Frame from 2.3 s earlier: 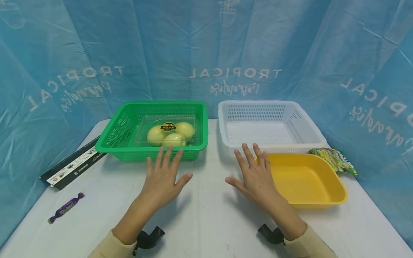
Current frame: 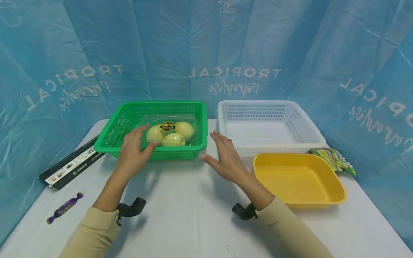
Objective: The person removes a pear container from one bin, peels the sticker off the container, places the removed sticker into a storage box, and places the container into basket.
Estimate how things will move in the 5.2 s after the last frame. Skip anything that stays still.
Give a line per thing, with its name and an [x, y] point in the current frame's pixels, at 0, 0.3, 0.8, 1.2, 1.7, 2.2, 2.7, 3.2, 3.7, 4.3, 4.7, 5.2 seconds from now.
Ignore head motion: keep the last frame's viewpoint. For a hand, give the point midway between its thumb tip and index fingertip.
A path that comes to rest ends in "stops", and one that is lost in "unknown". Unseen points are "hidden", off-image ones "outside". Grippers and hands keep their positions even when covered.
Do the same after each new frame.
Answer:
left hand: [149, 133] [145, 130] [140, 126] [138, 126] [139, 124] [139, 126] [142, 127] [143, 127] [143, 126] [143, 125] [142, 121] [142, 117]
right hand: [202, 144] [199, 141] [196, 138] [196, 137] stops

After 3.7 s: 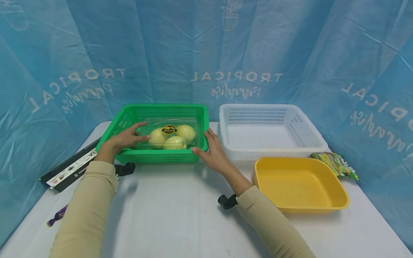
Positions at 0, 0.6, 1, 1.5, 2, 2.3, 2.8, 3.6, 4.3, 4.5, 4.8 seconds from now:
clear plastic container of pears: [168, 134] [168, 133] [169, 132] [170, 131] [170, 129] [171, 129] [171, 128] [169, 129] [159, 117] [157, 116] [154, 117]
black and gold sticker: [170, 130] [169, 129] [170, 127] [172, 125] [173, 123] [174, 123] [174, 123] [173, 124] [160, 109] [158, 107] [155, 107]
left hand: [145, 129] [145, 128] [144, 124] [144, 120] [145, 117] [146, 116] [146, 116] [144, 116] [125, 103] [121, 102] [115, 102]

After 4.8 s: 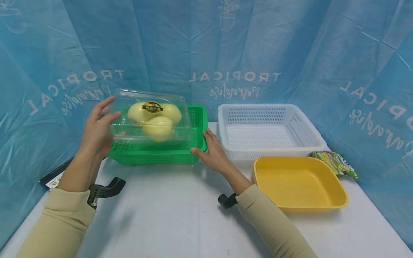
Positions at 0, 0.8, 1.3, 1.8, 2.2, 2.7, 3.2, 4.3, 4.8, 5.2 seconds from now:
clear plastic container of pears: [152, 118] [147, 131] [147, 150] [149, 170] [149, 188] [156, 197] [165, 194] [175, 194] [182, 194] [185, 193]
black and gold sticker: [152, 108] [147, 120] [149, 139] [151, 159] [151, 176] [158, 185] [166, 181] [173, 182] [181, 181] [185, 182]
left hand: [113, 103] [100, 119] [100, 141] [101, 160] [101, 178] [114, 185] [126, 182] [139, 184] [147, 183] [152, 182]

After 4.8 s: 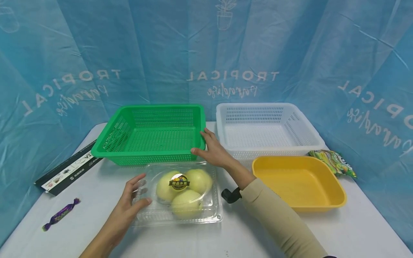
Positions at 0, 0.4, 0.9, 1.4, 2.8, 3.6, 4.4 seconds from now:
clear plastic container of pears: [179, 194] [183, 194] [188, 194] [188, 194] [188, 195] hidden hidden
black and gold sticker: [179, 182] [182, 183] [187, 183] stops
left hand: [144, 184] [149, 183] [153, 182] stops

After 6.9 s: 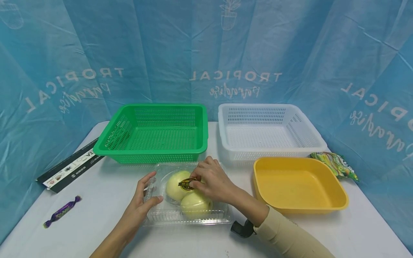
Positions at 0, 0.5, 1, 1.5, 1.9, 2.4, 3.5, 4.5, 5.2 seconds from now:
black and gold sticker: [188, 184] [191, 179] [212, 171] [245, 168] [267, 169] [284, 171] [289, 184] [288, 187] [287, 187]
right hand: [186, 183] [190, 179] [211, 172] [242, 170] [262, 169] [279, 173] [284, 183] [284, 188] [281, 185]

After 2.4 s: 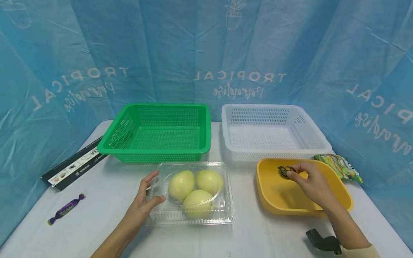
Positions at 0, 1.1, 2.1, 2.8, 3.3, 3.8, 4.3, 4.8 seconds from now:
black and gold sticker: [287, 173] [292, 185] [291, 189] stops
right hand: [282, 174] [287, 185] [287, 190] [284, 187] [283, 185] [289, 175] [299, 162] [306, 149]

